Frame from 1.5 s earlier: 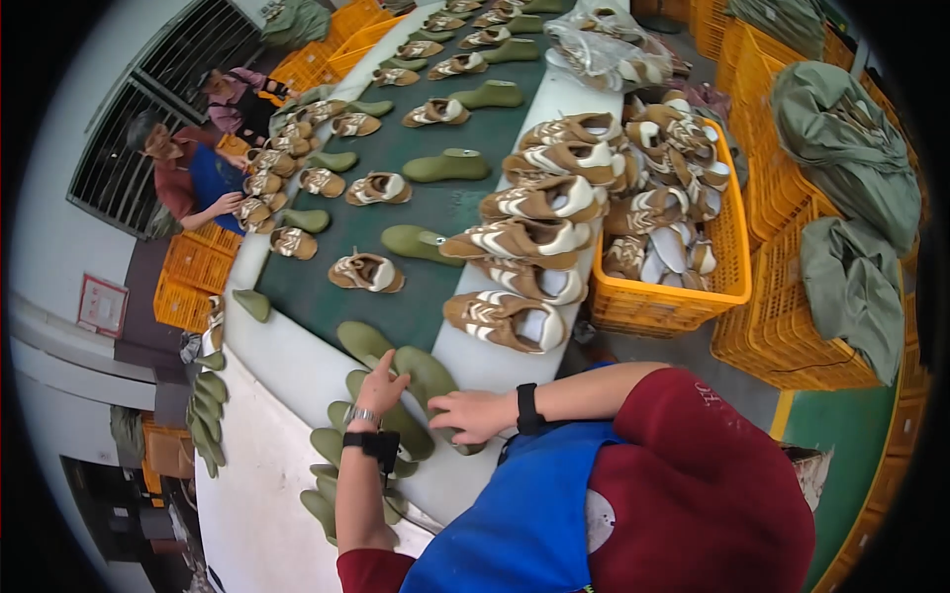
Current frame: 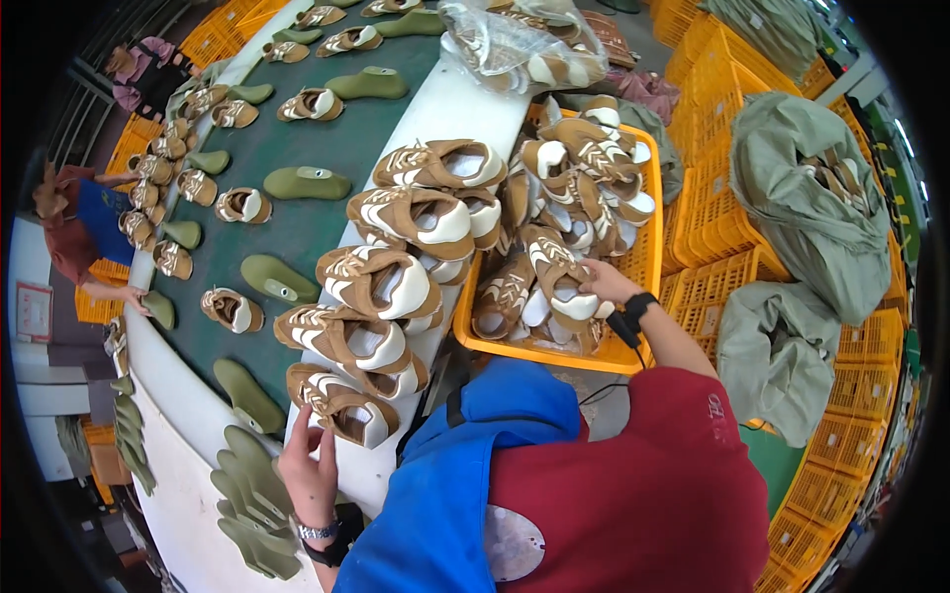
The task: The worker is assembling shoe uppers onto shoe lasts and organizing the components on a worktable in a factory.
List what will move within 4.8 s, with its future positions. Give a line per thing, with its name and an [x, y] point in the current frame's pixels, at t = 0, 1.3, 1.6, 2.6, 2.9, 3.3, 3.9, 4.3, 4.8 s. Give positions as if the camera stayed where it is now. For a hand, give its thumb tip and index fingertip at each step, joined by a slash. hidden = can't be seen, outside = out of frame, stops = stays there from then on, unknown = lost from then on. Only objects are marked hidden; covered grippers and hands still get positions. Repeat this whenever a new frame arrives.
brown and white shoe upper: [560, 271] [261, 410] [233, 427] [205, 368] [207, 361] stops
brown and white shoe upper: hidden hidden hidden [533, 273] [556, 268] [545, 262] [589, 252] [495, 307] [320, 368]
left hand: [328, 434]/[309, 408] [322, 483]/[294, 462] [274, 471]/[254, 460] [214, 377]/[207, 367] [199, 400]/[195, 383] [332, 453]/[328, 425] [414, 416]/[417, 383] [455, 377]/[417, 285] [353, 394]/[277, 344]
right hand: [579, 290]/[579, 265] [292, 428]/[277, 405] [322, 421]/[303, 399] [530, 335]/[530, 329] [598, 340]/[603, 339] [549, 276]/[562, 265] [581, 290]/[587, 266] [527, 319]/[527, 294] [426, 369]/[393, 362]

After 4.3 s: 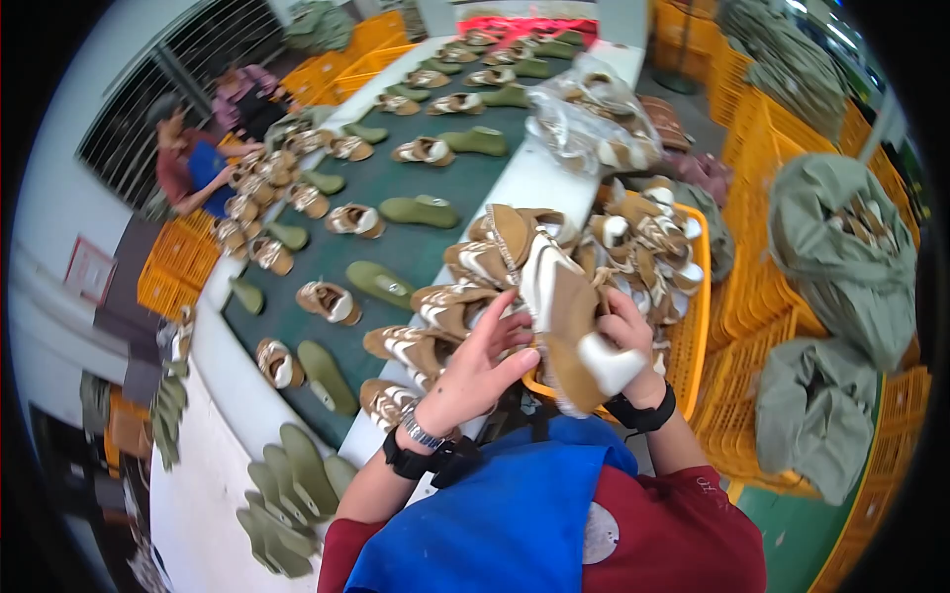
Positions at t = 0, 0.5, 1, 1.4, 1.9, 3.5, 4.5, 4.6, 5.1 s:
brown and white shoe upper: [564, 314] [436, 329] [448, 351] [451, 357] [439, 358] [415, 356] [384, 384] [379, 383] [364, 392]
left hand: [530, 358]/[508, 296] [443, 372]/[394, 317] [438, 375]/[432, 356] [442, 379]/[430, 353] [403, 385]/[383, 358] [463, 393]/[450, 404] [366, 407]/[346, 377] [361, 408]/[342, 379] [334, 431]/[333, 405]
right hand: [586, 337]/[588, 316] [505, 360]/[483, 348] [478, 358]/[466, 343] [478, 367]/[452, 351] [457, 397]/[448, 392] [469, 353]/[455, 338] [387, 375]/[361, 355] [384, 377]/[358, 358] [354, 401]/[330, 381]

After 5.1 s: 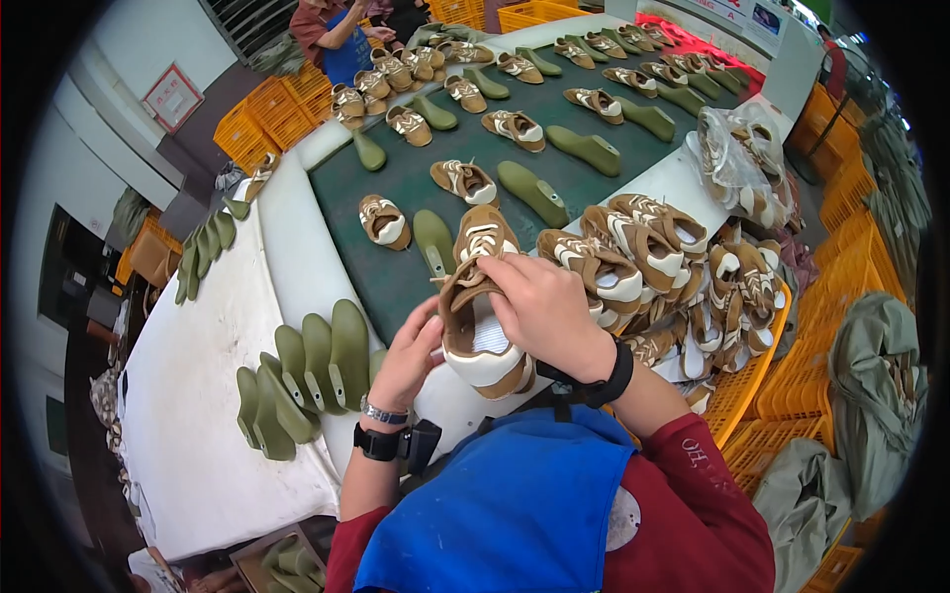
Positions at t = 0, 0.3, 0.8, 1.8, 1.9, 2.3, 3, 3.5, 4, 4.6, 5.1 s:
brown and white shoe upper: [484, 296] [462, 297] [461, 292] [503, 334] stops
brown and white shoe upper: [646, 350] [646, 350] [646, 350] [646, 350] [646, 350] [624, 361] [699, 342] [644, 296] [525, 281] [273, 220] [273, 220]
left hand: [441, 322]/[443, 296] [422, 350]/[462, 333] [458, 377]/[427, 318] [457, 411]/[453, 393] [455, 412]/[452, 394] [441, 418]/[441, 392] [651, 385]/[689, 338] [544, 265]/[584, 284] [443, 298]/[463, 288] [342, 275]/[326, 256] [406, 315]/[412, 282]
right hand: [499, 298]/[488, 267] [474, 297]/[461, 266] [466, 292]/[454, 268] [694, 353]/[691, 348] [678, 372]/[679, 367] [636, 345]/[642, 354] [735, 341]/[715, 327] [746, 268]/[722, 254] [665, 260]/[653, 240] [691, 343]/[684, 342] [686, 375]/[684, 380]

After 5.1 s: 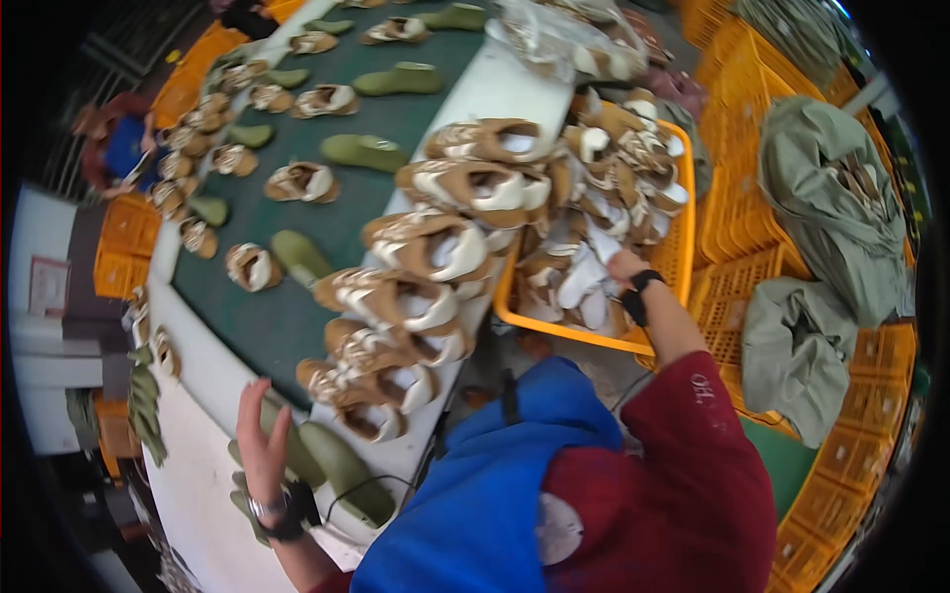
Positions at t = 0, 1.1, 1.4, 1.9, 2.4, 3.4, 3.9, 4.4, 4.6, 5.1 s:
green plastic shoe last: [294, 442] [294, 442] [294, 442] [294, 442] [294, 442] [294, 442] [266, 336] [285, 314] [284, 311] [280, 307]
brown and white shoe upper: hidden [560, 301] [584, 258] [489, 270] [356, 313] [309, 381] [342, 336] [333, 366] [341, 364] [346, 359]
left hand: [286, 411]/[270, 380] [487, 417]/[481, 378] [522, 357]/[514, 320] [496, 328]/[483, 269] [366, 380]/[337, 350] [305, 460]/[275, 451] [290, 342]/[281, 334] [301, 323]/[285, 310] [303, 318]/[286, 306] [316, 318]/[297, 304]
right hand: [617, 270]/[618, 274] [578, 324]/[574, 318] [609, 280]/[608, 243] [572, 315]/[559, 282] [419, 331]/[382, 311] [339, 407]/[334, 387] [377, 397]/[383, 368] [351, 429]/[360, 396] [359, 431]/[368, 396] [373, 431]/[383, 403]

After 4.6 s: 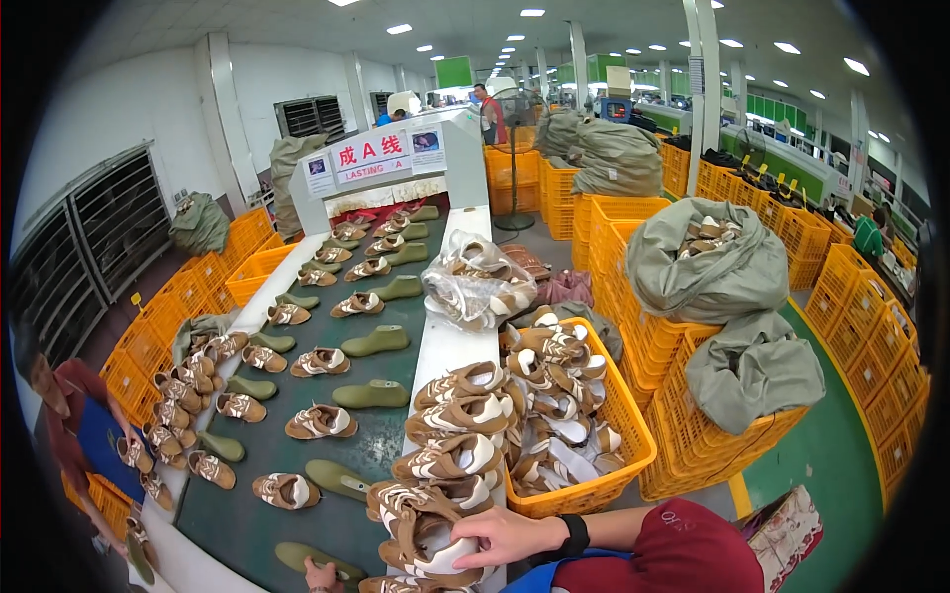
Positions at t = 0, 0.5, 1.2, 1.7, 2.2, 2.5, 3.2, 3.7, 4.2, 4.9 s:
green plastic shoe last: [312, 560] [308, 556] [309, 562] [327, 537] stops
brown and white shoe upper: [426, 529] [426, 529] [338, 525] [294, 575] [272, 564] [266, 565] [284, 535] stops
brown and white shoe upper: hidden hidden hidden hidden hidden hidden [570, 384] [543, 355] [529, 408] [486, 397]
left hand: [334, 563]/[311, 558] [350, 560]/[326, 552] [337, 570]/[314, 558] outside/[305, 589] [291, 576]/[286, 576] [298, 574]/[285, 564] [551, 523]/[543, 493] [554, 493]/[538, 473] [532, 444]/[511, 416] [472, 441]/[459, 410]
right hand: [460, 566]/[455, 544] [468, 568]/[467, 547] [386, 547]/[372, 527] [372, 576]/[341, 568] [488, 538]/[479, 529] [530, 504]/[525, 501] [590, 385]/[588, 380] [561, 358]/[567, 349] [548, 417]/[537, 417] [524, 393]/[519, 369]

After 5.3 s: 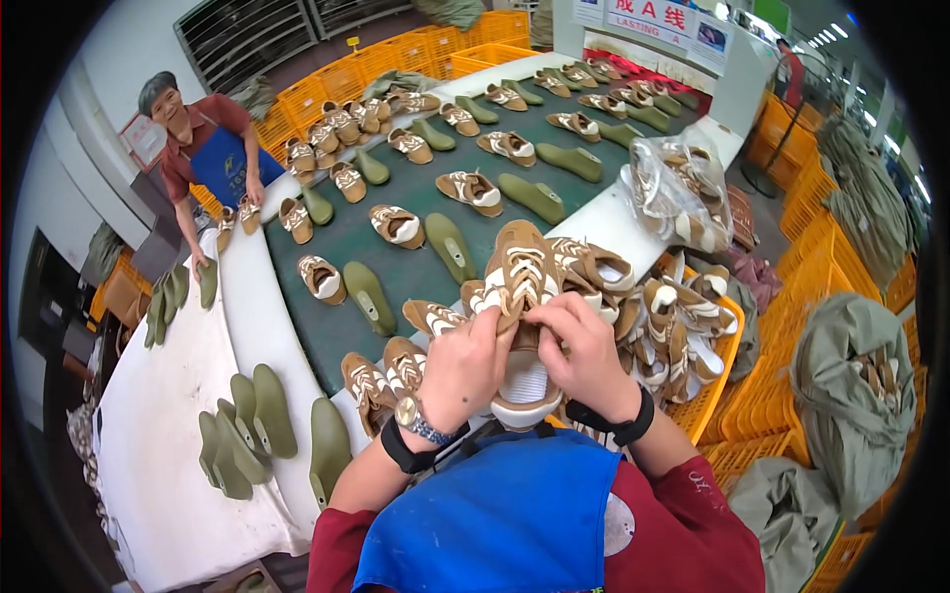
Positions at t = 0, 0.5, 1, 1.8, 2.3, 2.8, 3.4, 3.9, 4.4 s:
brown and white shoe upper: [522, 308] [529, 319] [515, 292] [512, 307] [533, 326] [573, 286] [652, 45] hidden hidden
left hand: [507, 331]/[499, 316] [470, 322]/[471, 298] [493, 327]/[506, 303] [479, 325]/[489, 307] [511, 311]/[511, 300] [602, 303]/[604, 281] [410, 343]/[404, 313] [453, 350]/[462, 330] [509, 386]/[525, 367]
right hand: [545, 333]/[534, 315] [539, 364]/[525, 366] [533, 331]/[544, 295] [537, 317]/[542, 289] [552, 391]/[566, 334] [602, 373]/[646, 316] [658, 74]/[683, 47] [708, 215]/[709, 200] [678, 382]/[683, 379]

